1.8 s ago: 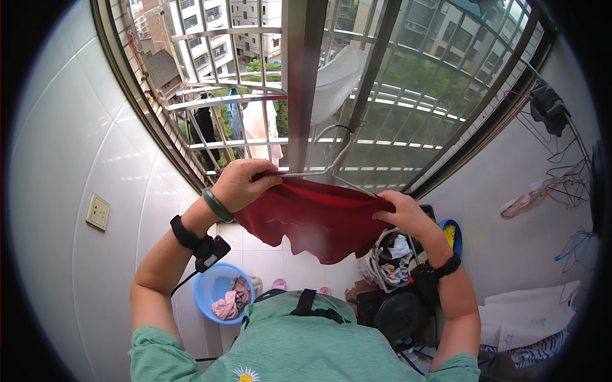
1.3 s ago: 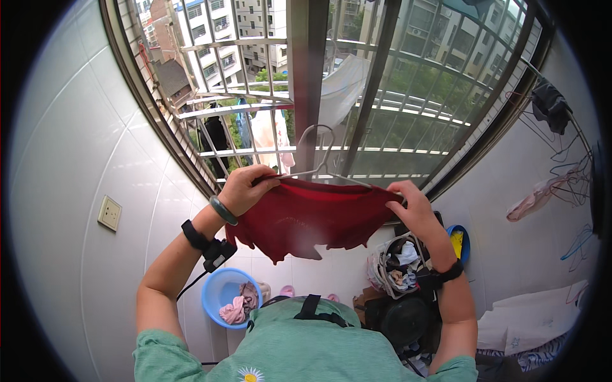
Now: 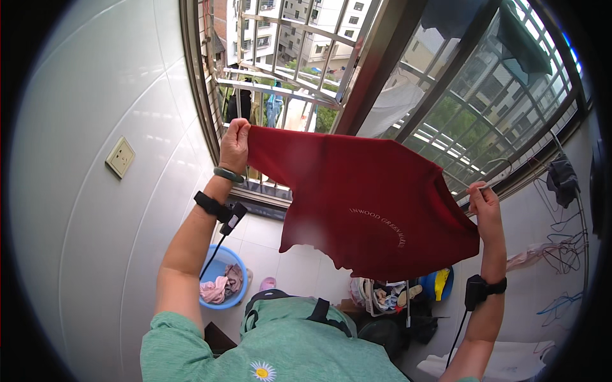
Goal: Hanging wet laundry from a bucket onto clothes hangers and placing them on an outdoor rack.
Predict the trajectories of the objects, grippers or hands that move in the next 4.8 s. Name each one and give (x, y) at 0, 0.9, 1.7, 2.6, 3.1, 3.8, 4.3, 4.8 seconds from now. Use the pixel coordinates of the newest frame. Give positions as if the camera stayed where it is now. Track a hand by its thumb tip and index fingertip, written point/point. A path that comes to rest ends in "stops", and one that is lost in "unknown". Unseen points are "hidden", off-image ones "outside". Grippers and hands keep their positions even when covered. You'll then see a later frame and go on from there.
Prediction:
dark red T-shirt: (368, 205) (348, 174) (375, 151) (385, 185) (361, 188) (316, 148) (308, 141) (305, 73)
gray clothes hanger: (478, 189) (436, 91) (484, 56) (452, 145) (409, 170) (352, 146) (332, 139) (330, 48)
hinged metal window grille: (296, 43) (296, 43) (296, 43) (296, 43) (296, 43) (311, 21) (320, 18) (388, 83)
left hand: (246, 123)/(248, 123) (216, 141)/(217, 140) (310, 220)/(319, 220) (237, 241)/(237, 243) (251, 154)/(250, 152) (307, 53)/(293, 40) (317, 41)/(309, 32) (265, 133)/(266, 131)
right hand: (473, 184)/(469, 190) (433, 85)/(427, 98) (485, 46)/(478, 56) (451, 139)/(447, 141) (409, 169)/(404, 170) (355, 147)/(350, 147) (332, 141)/(328, 141) (334, 48)/(326, 47)

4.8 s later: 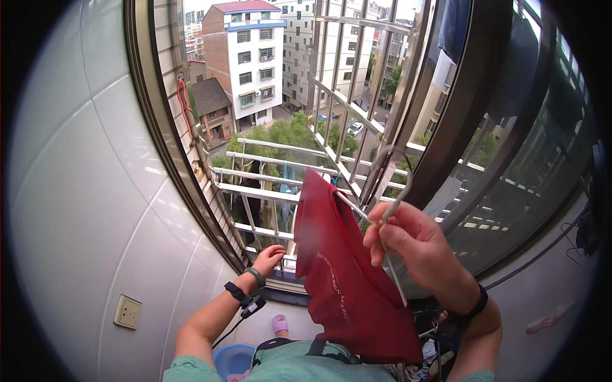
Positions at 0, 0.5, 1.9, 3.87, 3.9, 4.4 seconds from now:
dark red T-shirt: (344, 277) (297, 193) (342, 110) (428, 175) (430, 178) (399, 182)
gray clothes hanger: (378, 222) (303, 16) (379, 44) (482, 90) (486, 92) (458, 144)
left hand: (285, 251)/(286, 246) (261, 273)/(278, 272) (289, 144)/(301, 147) (333, 187)/(336, 190) (331, 186)/(335, 190) (324, 189)/(326, 192)
right hand: (386, 225)/(371, 217) (308, 19)/(305, 10) (378, 40)/(376, 40) (479, 84)/(480, 84) (477, 88)/(477, 88) (458, 136)/(460, 136)

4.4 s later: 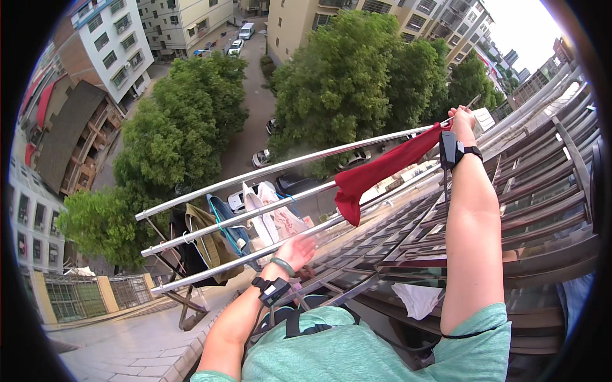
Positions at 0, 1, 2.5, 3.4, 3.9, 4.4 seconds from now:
dark red T-shirt: (382, 170) (344, 199) (312, 195) (312, 209) (306, 220) (316, 312)
gray clothes hanger: (457, 116) (375, 184) (327, 196) (326, 186) (301, 192) hidden
left hand: (301, 234)/(305, 234) (288, 247)/(294, 246) (271, 256)/(277, 255) (267, 319)/(266, 321) (270, 317)/(269, 320) (274, 322)/(265, 316)
right hand: (458, 105)/(457, 103) (370, 181)/(368, 181) (327, 197)/(328, 198) (323, 186)/(322, 186) (298, 185)/(296, 184) (265, 259)/(266, 256)

